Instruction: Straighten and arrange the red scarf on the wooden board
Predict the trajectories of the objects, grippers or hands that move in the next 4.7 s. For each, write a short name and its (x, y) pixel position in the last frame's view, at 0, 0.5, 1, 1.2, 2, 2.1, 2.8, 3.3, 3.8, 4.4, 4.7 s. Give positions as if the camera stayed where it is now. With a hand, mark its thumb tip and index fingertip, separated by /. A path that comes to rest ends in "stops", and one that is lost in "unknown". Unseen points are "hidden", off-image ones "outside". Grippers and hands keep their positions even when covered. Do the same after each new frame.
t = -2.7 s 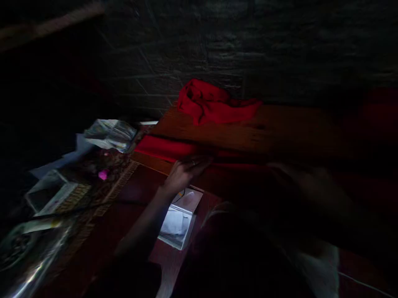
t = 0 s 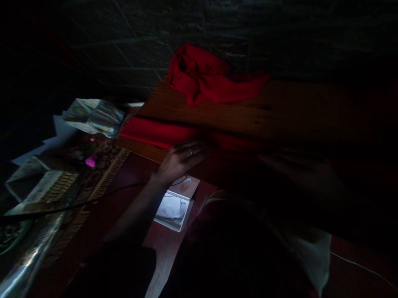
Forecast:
long folded red scarf: (243, 147) (241, 148) (242, 148) (241, 148) (246, 149) (246, 149) (242, 150) (245, 150) (252, 151) (249, 154) (254, 155)
left hand: (203, 159)/(216, 153) (210, 158)/(223, 151) (213, 159)/(227, 154) (219, 160)/(231, 157) (223, 154)/(238, 140) (223, 154)/(239, 139) (225, 156)/(241, 143) (222, 156)/(237, 141) (218, 154)/(235, 139) (194, 153)/(212, 135) (194, 154)/(212, 139)
right hand: (279, 170)/(258, 159) (266, 171)/(246, 161) (261, 169)/(243, 161) (259, 169)/(244, 161) (263, 164)/(256, 158) (262, 162)/(255, 157) (235, 157)/(232, 157) (263, 146)/(255, 134) (351, 173)/(327, 141) (305, 185)/(287, 161) (303, 191)/(287, 170)

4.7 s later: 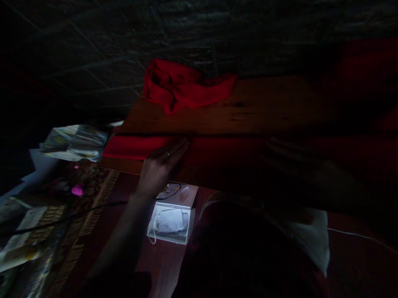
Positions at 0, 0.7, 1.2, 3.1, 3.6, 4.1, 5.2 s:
long folded red scarf: (233, 151) (243, 150) (243, 149) (221, 148) (221, 150) (209, 150) (204, 148)
left hand: (179, 161)/(191, 143) (207, 163)/(224, 154) (205, 162)/(220, 156) (154, 165)/(165, 150) (155, 166)/(162, 160) (159, 168)/(168, 160) (144, 163)/(151, 155)
right hand: (284, 175)/(264, 158) (285, 170)/(271, 163) (286, 178)/(269, 171) unknown

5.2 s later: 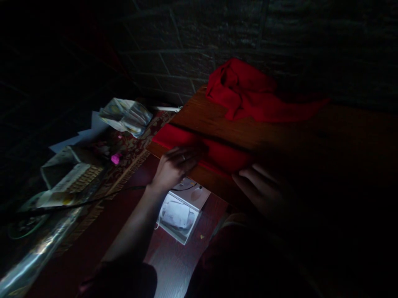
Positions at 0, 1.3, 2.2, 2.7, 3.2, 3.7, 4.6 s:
long folded red scarf: (277, 175) (256, 167) (261, 170) (262, 171) (263, 176) (260, 172) (259, 171)
left hand: (196, 163)/(206, 158) (154, 142)/(160, 138) (172, 157)/(182, 148) (183, 166)/(193, 156) (190, 169)/(201, 160) (153, 140)/(159, 139) (147, 139)/(147, 135)

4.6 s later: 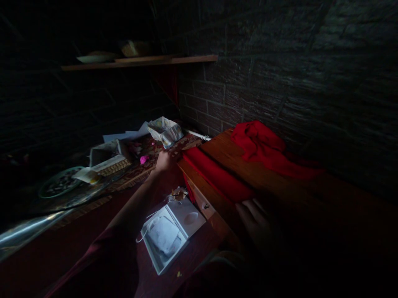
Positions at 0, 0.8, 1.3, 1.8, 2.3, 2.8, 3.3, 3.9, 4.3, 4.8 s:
long folded red scarf: (261, 209) (261, 208) (259, 208) (246, 195) (225, 187) (214, 180) (216, 183) stops
left hand: (180, 153)/(180, 151) (188, 163)/(188, 162) (182, 159)/(185, 159) (180, 159)/(184, 158) (180, 157)/(185, 155) (183, 157)/(189, 154) (183, 155)/(187, 156) (181, 158)/(184, 157) (181, 159)/(185, 157) (182, 161)/(185, 159)
right hand: (255, 214)/(240, 205) (255, 215)/(239, 206) (251, 218)/(238, 207) (233, 206)/(227, 193) (197, 161)/(197, 162) (187, 155)/(187, 158) (187, 157)/(186, 158) (190, 161)/(190, 161) (190, 162)/(189, 161) (187, 162)/(185, 163)

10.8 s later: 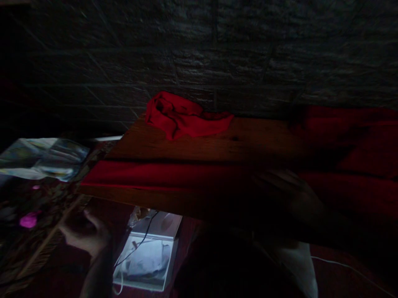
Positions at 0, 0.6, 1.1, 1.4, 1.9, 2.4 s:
long folded red scarf: (227, 179) (238, 180) (240, 179) (242, 179) stops
left hand: (113, 204)/(110, 192) (216, 192)/(224, 184) (219, 190)/(228, 185) (220, 193)/(229, 187) (225, 183)/(241, 170) (224, 179)/(238, 166)
right hand: (271, 190)/(254, 180) (268, 187)/(256, 185) (266, 192)/(253, 187) (272, 191)/(258, 184) (308, 186)/(289, 169) unknown

